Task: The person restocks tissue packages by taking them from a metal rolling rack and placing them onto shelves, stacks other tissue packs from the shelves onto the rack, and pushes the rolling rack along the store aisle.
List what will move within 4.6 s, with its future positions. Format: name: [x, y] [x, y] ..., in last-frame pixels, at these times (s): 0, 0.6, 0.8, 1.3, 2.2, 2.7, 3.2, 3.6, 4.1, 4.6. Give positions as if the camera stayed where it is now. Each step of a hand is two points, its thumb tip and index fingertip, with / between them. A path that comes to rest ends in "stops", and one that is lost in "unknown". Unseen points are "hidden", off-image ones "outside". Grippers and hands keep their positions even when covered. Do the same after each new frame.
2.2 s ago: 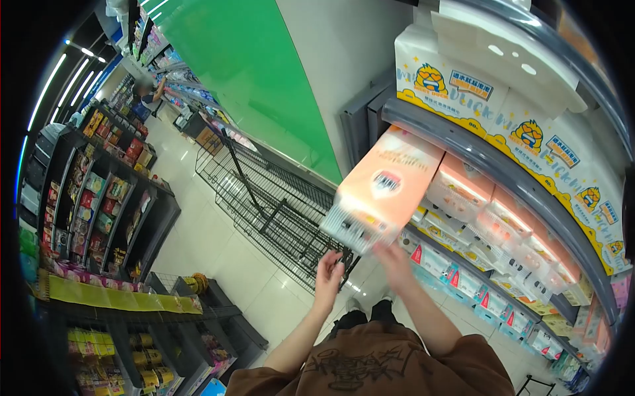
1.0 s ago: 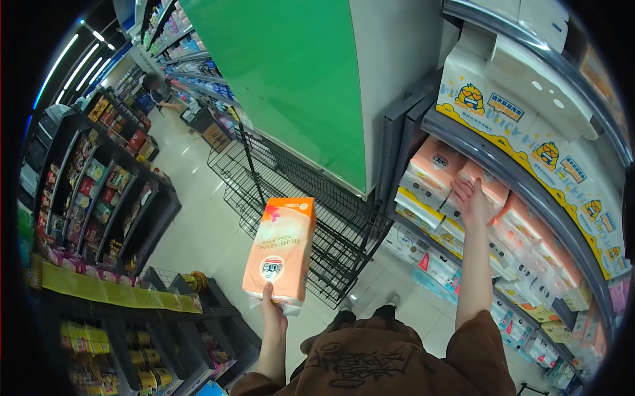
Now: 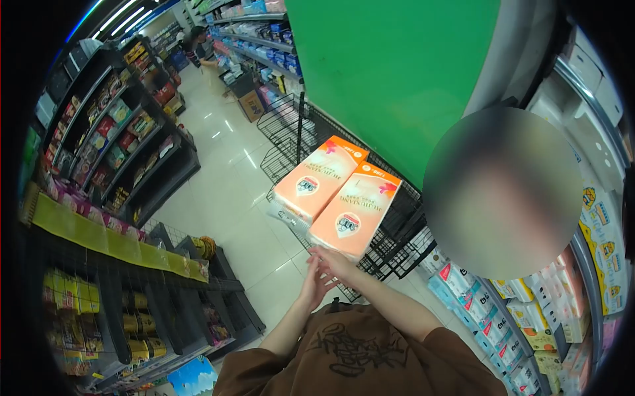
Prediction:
black wire rolling rack: [342, 198] [342, 198] [353, 204] [351, 197] [354, 215] stops
peach and orange tissue pack: [317, 179] [317, 179] [304, 164] [282, 138] [273, 126] stops
peach and orange tissue pack: [357, 211] [345, 202] [330, 188] [305, 154] [298, 145] stops
peach and orange tissue pack: hidden hidden hidden hidden [523, 213] [520, 216] [435, 229] [354, 218] [342, 189] [333, 177]
left hand: [314, 258]/[324, 257] [323, 222]/[304, 222] [300, 207]/[286, 200] [276, 167]/[265, 164] [309, 274]/[314, 276] [318, 251]/[321, 248] [395, 273]/[395, 241] [313, 243]/[313, 237] [314, 210]/[311, 205] [309, 194]/[305, 190]
right hand: [323, 248]/[314, 255] [403, 242]/[406, 233] [399, 248]/[401, 240] [401, 248]/[403, 242] [512, 222]/[495, 226] [530, 233]/[518, 232] [418, 297]/[421, 281] [359, 290]/[353, 293] [405, 277]/[398, 276] [486, 227]/[481, 229]

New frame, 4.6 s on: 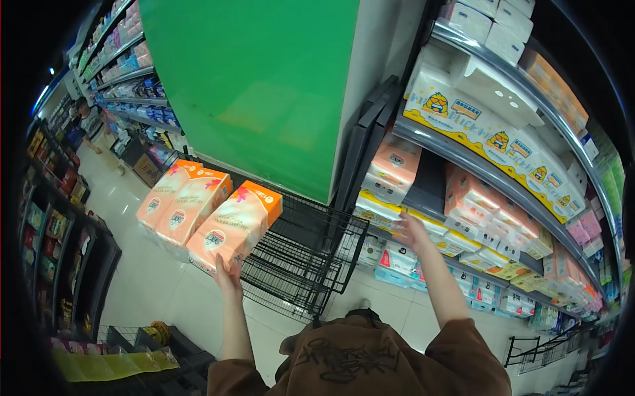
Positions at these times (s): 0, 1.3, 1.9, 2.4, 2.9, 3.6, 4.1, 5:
peach and orange tissue pack: [235, 228] [221, 223] stops
peach and orange tissue pack: [394, 166] [395, 170] [313, 249] [261, 245] stops
peach and orange tissue pack: [473, 194] [473, 194] [473, 194] [473, 194] [473, 194] [473, 194] [473, 194] [464, 225]
peach and orange tissue pack: [461, 212] [461, 212] [461, 212] [461, 212] [461, 212] [461, 212] [461, 212] [444, 282]
left hand: [219, 256]/[215, 252] [195, 244]/[182, 241] [283, 343]/[276, 338] [271, 339]/[270, 338] [306, 350]/[307, 352] [441, 257]/[431, 244] [465, 225]/[457, 211] [456, 267]/[456, 276]
right hand: [403, 212]/[399, 215] [411, 182]/[408, 180] [331, 302]/[345, 272] [265, 284]/[278, 265] [356, 318]/[353, 313] [435, 354]/[431, 351] [446, 348]/[442, 349] [466, 238]/[455, 236]

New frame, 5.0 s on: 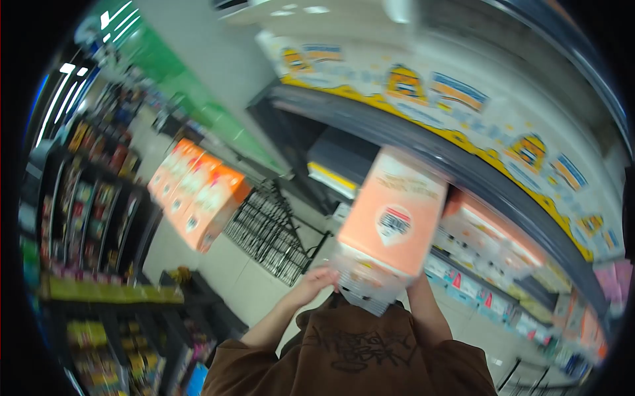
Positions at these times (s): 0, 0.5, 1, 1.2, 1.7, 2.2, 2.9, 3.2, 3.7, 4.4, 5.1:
peach and orange tissue pack: [394, 218] [355, 263] [233, 331] [208, 337] [163, 317] [161, 232] [163, 167] [163, 163] stops
peach and orange tissue pack: [375, 282] [326, 295] [281, 304] [243, 305] [232, 230] [232, 231] [231, 231] [232, 230] stops
left hand: [336, 272]/[339, 283] [301, 331]/[304, 332] [223, 357]/[224, 335] [205, 362]/[204, 344] [168, 339]/[173, 328] [145, 245]/[155, 239] [142, 181]/[143, 184] [142, 195]/[142, 195] [230, 287]/[233, 285] [371, 294]/[378, 289] [446, 240]/[447, 214]
right hand: [413, 234]/[395, 229] [371, 262]/[351, 261] [280, 309]/[267, 310] [242, 304]/[230, 304] [242, 256]/[227, 258] [235, 261]/[230, 259] [233, 265]/[232, 256] [234, 279]/[234, 271] [286, 333]/[291, 330] [363, 374]/[364, 367] [517, 284]/[528, 276]

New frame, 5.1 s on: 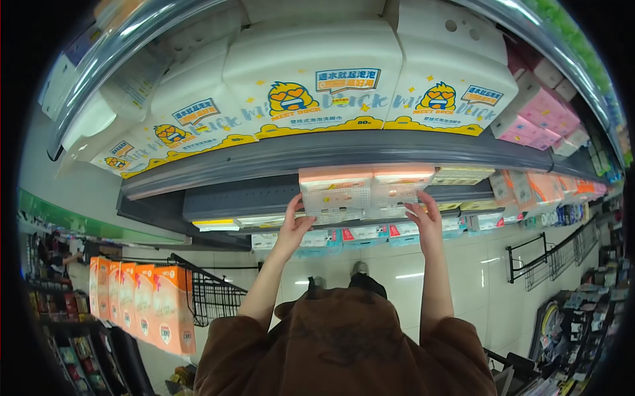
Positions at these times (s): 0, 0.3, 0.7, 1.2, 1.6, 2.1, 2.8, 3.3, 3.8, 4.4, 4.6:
peach and orange tissue pack: [335, 185] [333, 188] [322, 200] [318, 196] [328, 208] [320, 214] [276, 309] outside outside outside [164, 395]
peach and orange tissue pack: [337, 209] [336, 214] [335, 221] [332, 230] [345, 254] [340, 266] [299, 350] [275, 394] outside outside [156, 389]
peach and orange tissue pack: [402, 181] [402, 185] [404, 194] [408, 197] [409, 200] [400, 204] [331, 264] [244, 350] [157, 352] [111, 288] [110, 288]
left hand: [312, 218]/[301, 195] [312, 198]/[310, 194] [299, 228]/[299, 224] [281, 191]/[300, 188] [299, 217]/[310, 215] [321, 210]/[330, 213] [288, 306]/[296, 293] outside/[257, 391] outside outside outside/[163, 391]
right hand: [417, 207]/[428, 192] [413, 194]/[409, 187] [421, 229]/[414, 221] [443, 200]/[432, 192] [436, 216]/[427, 199] [430, 210]/[423, 192] [406, 291]/[380, 255] [292, 367]/[274, 349] [158, 369]/[157, 362] [116, 313]/[117, 305] [115, 343]/[115, 333]

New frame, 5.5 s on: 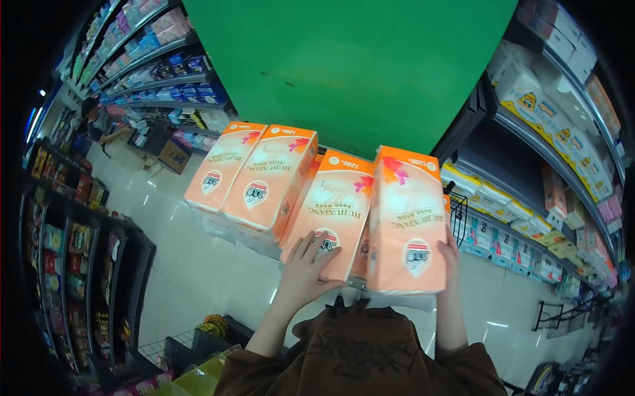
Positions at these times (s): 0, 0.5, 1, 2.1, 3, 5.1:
peach and orange tissue pack: [408, 221] [378, 212] stops
peach and orange tissue pack: [328, 216] [314, 199] [314, 189] [320, 189] stops
peach and orange tissue pack: [554, 196] [554, 196] [554, 196] [554, 196] [569, 216] [431, 234]
left hand: [341, 283]/[338, 247] [328, 266]/[321, 230] [379, 271]/[375, 248] [549, 231]/[544, 226] [565, 229]/[564, 230] [429, 312]/[426, 307]
right hand: [437, 247]/[439, 226] [405, 232]/[406, 222] [456, 308]/[455, 298] [489, 357]/[485, 357] [554, 265]/[546, 263] [462, 329]/[462, 328]

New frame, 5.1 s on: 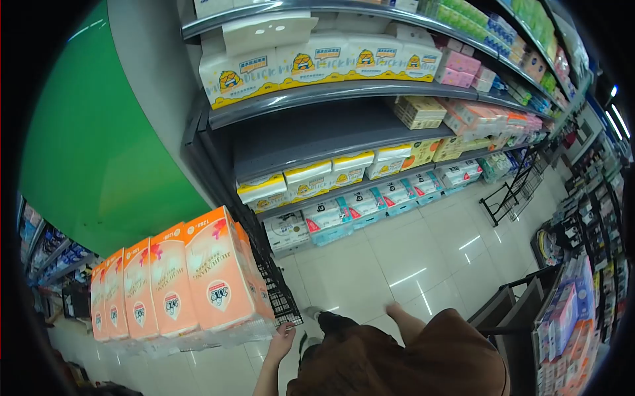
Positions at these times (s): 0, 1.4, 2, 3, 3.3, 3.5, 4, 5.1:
black wire rolling rack: [233, 292] [245, 296] [261, 290] [297, 276] [289, 277] stops
peach and orange tissue pack: [174, 281] [174, 281] [174, 281] [174, 281] [174, 281] [174, 281] [174, 281] [245, 288]
peach and orange tissue pack: [218, 270] [218, 270] [218, 270] [218, 270] [297, 276] [298, 275] [324, 251] [252, 147]
left hand: [294, 330]/[292, 326] [251, 238]/[246, 244] [263, 238]/[268, 248] [362, 211]/[355, 210] [338, 311]/[348, 318] [326, 315]/[340, 325] [371, 275]/[370, 279] [263, 331]/[273, 338]
right hand: [383, 306]/[386, 304] [443, 304]/[440, 305] [443, 252]/[440, 255] [380, 210]/[373, 213] [365, 231]/[358, 239] [350, 247]/[336, 250] [367, 243]/[350, 258] [290, 224]/[289, 231]

